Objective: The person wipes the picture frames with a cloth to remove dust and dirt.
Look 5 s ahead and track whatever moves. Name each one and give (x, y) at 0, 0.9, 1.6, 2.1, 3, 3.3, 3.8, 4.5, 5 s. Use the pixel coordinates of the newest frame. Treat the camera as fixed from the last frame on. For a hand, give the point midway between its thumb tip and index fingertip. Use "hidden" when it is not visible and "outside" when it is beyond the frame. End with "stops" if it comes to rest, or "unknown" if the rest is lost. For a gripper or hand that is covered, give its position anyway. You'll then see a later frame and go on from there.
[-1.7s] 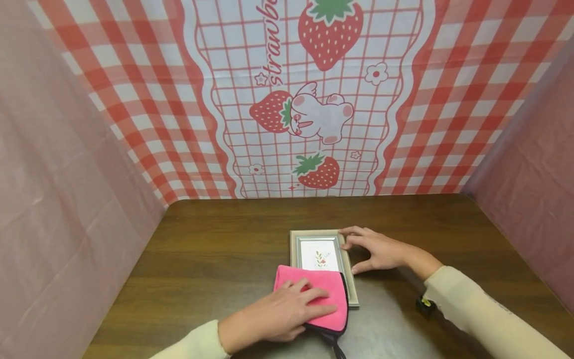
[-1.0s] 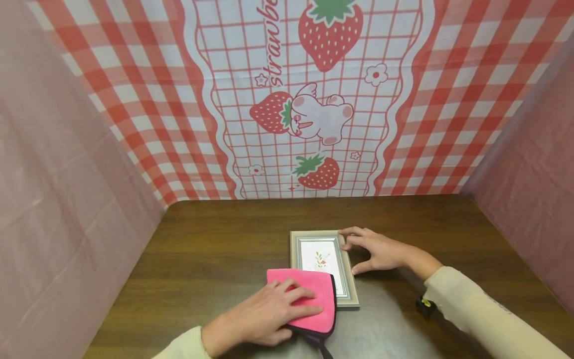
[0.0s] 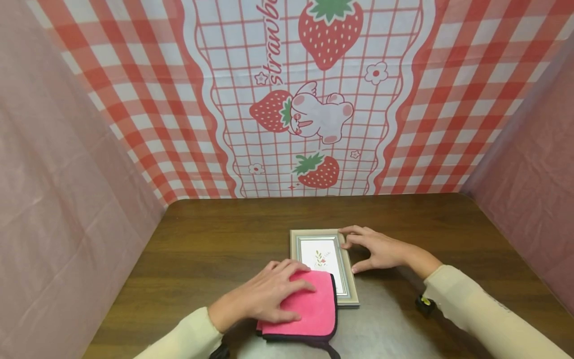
pink cloth with black trim: (300, 303) (306, 306) (328, 307) (334, 307) (313, 309) (305, 309) (306, 309) (323, 308) (335, 308)
left hand: (315, 302) (321, 302) (342, 301) (346, 301) (325, 302) (318, 302) (319, 301) (336, 301) (346, 301)

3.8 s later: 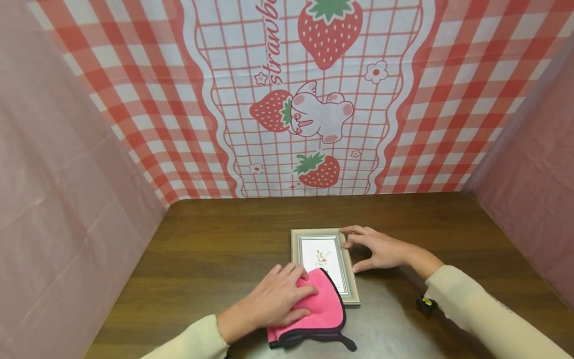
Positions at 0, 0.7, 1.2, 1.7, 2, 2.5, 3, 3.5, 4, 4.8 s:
pink cloth with black trim: (307, 308) (324, 308) (335, 307) (332, 308) (320, 308) (307, 307) (315, 311) (312, 309) (307, 285) (299, 237)
left hand: (320, 301) (337, 301) (347, 300) (343, 301) (332, 301) (320, 300) (326, 303) (323, 298) (317, 276) (306, 229)

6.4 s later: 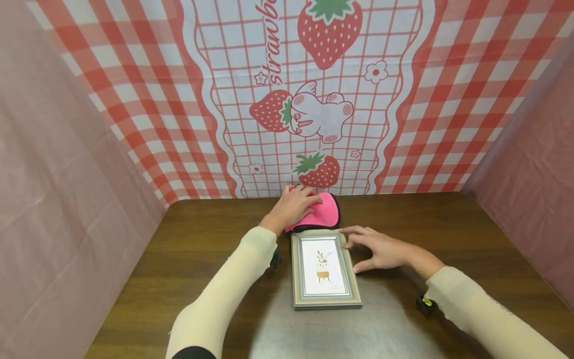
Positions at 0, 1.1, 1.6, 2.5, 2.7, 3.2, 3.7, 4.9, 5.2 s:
left hand: (324, 207) (322, 209) (320, 213) (289, 227) (284, 234) (283, 248) (288, 267) (305, 294) (306, 295)
right hand: (352, 260) (352, 260) (352, 253) (348, 238) (346, 234) (336, 223) (326, 217) (315, 220) (315, 219)

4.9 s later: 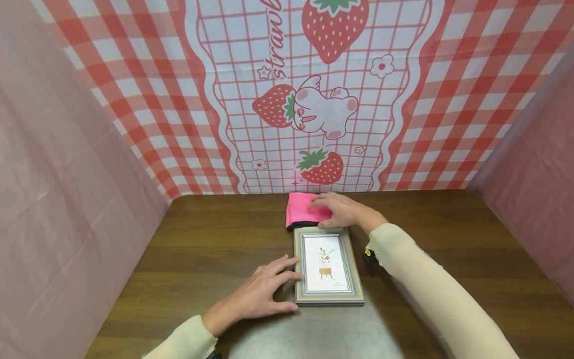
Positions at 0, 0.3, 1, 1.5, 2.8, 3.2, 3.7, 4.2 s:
pink cloth with black trim: (313, 209) (313, 209) (312, 208) (313, 208) (312, 208) (317, 206) (331, 203) (340, 208)
right hand: (318, 217) (318, 216) (317, 218) (318, 214) (317, 213) (323, 206) (338, 204) (348, 209)

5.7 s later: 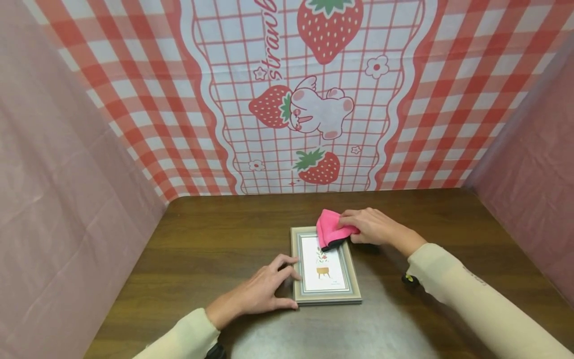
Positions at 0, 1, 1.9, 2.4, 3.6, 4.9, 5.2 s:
pink cloth with black trim: (337, 227) (331, 228) (303, 230) (304, 230) (330, 229) (301, 231) (302, 231)
right hand: (348, 233) (341, 231) (310, 234) (312, 234) (341, 232) (309, 234) (309, 235)

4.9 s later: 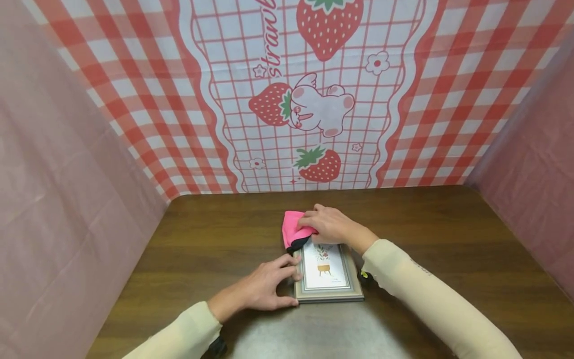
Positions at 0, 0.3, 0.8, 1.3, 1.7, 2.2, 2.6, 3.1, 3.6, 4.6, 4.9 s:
pink cloth with black trim: (302, 229) (302, 229) (306, 229) (322, 228) (333, 227) (329, 218) (325, 219) (323, 224) (318, 224) (297, 229) (298, 228)
right hand: (309, 232) (310, 233) (316, 233) (333, 231) (343, 232) (340, 218) (334, 221) (334, 225) (327, 227) (306, 228) (309, 229)

